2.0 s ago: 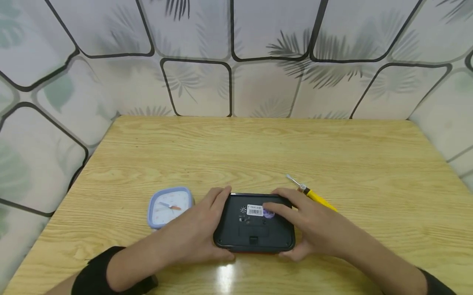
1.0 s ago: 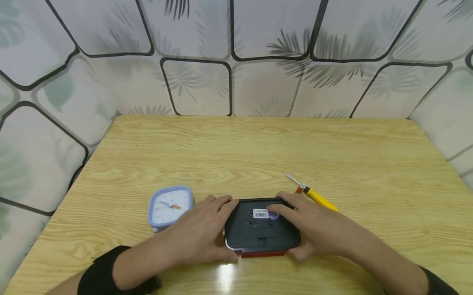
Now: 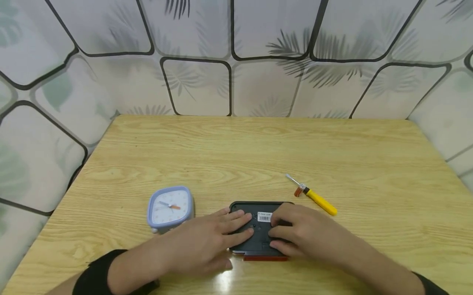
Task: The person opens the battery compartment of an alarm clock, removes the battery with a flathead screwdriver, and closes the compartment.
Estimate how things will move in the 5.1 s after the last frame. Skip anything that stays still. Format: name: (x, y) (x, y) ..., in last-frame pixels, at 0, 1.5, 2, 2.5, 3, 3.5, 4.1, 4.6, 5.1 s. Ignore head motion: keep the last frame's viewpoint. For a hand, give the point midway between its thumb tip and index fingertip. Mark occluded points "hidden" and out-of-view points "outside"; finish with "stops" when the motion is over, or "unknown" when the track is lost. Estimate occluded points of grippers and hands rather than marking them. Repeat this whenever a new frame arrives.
black rectangular alarm clock: (265, 229) (271, 241) stops
small black battery cover: (264, 237) (266, 248) (267, 246) (266, 245) (266, 243) (267, 242) (269, 239) (282, 215) (295, 191)
right hand: (271, 242) (270, 257) (272, 254) (273, 252) (272, 248) (272, 246) (275, 242) (288, 222) (302, 196)

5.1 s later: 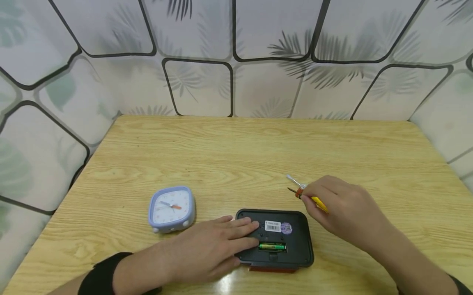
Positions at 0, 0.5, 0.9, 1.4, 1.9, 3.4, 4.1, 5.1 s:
black rectangular alarm clock: (273, 238) (273, 238) (273, 238) (273, 238) (273, 238) hidden (261, 220) hidden
small black battery cover: (296, 192) (312, 178) (319, 177) (326, 186) hidden hidden hidden hidden
yellow-handled screwdriver: (311, 195) (311, 195) (311, 195) (311, 195) (311, 195) (310, 171) (292, 186) (288, 211)
green battery: (273, 246) (273, 246) (273, 246) (273, 246) (273, 246) hidden (261, 226) (261, 226)
right hand: (303, 197) (319, 182) (324, 183) (332, 191) (317, 198) (314, 182) (300, 194) (296, 201)

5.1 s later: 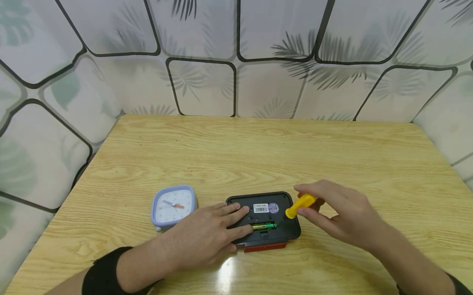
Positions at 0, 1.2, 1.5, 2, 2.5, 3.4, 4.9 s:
yellow-handled screwdriver: (293, 211) (296, 210) (301, 208) (303, 215) (300, 211) (294, 213) (296, 213)
right hand: (299, 202) (304, 204) (305, 205) (305, 222) (306, 214) (299, 211) (301, 210)

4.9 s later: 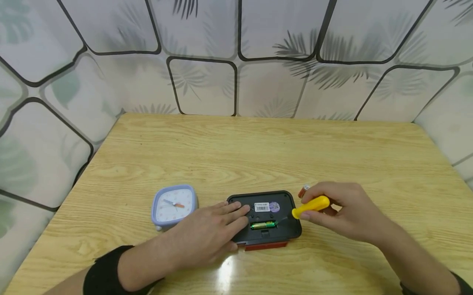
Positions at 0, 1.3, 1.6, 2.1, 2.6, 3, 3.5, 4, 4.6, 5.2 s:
yellow-handled screwdriver: (297, 213) (300, 205) (301, 205) (283, 221) (271, 232) (262, 235) (256, 232) (252, 239) (246, 220) (247, 223)
left hand: (242, 234) (244, 235) (244, 235) (249, 237) (261, 233) (259, 237) (257, 235) (263, 245) (253, 221) (256, 225)
right hand: (303, 210) (302, 198) (303, 199) (287, 220) (277, 232) (276, 235) (281, 236) (283, 249) (283, 235) (283, 244)

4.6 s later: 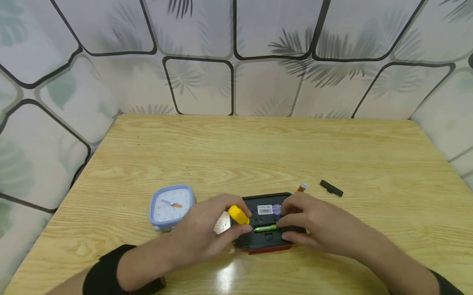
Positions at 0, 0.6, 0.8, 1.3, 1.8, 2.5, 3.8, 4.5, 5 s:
yellow-handled screwdriver: (242, 219) (244, 221) (245, 221) (245, 218) (234, 217) (246, 221) (222, 225) (224, 224) (220, 225)
left hand: (250, 220) (253, 223) (254, 224) (251, 220) (235, 219) (247, 223) (218, 230) (218, 231) (214, 231)
right hand: (281, 233) (280, 242) stops

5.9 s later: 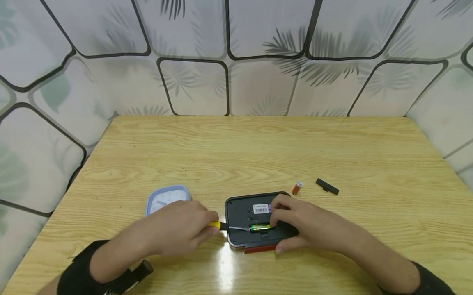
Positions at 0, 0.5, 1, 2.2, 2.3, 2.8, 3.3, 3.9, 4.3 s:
yellow-handled screwdriver: (217, 225) (217, 224) (219, 224) (231, 223) (233, 224) (227, 216) (210, 187) stops
green battery: (262, 227) (262, 227) (264, 227) (270, 223) stops
left hand: (212, 233) (214, 232) (217, 232) (232, 230) (234, 229) (227, 220) (206, 192) (199, 195) (199, 196)
right hand: (274, 241) (275, 241) (274, 241) (263, 227) (264, 228) (266, 229) (266, 229) (269, 223) (270, 223)

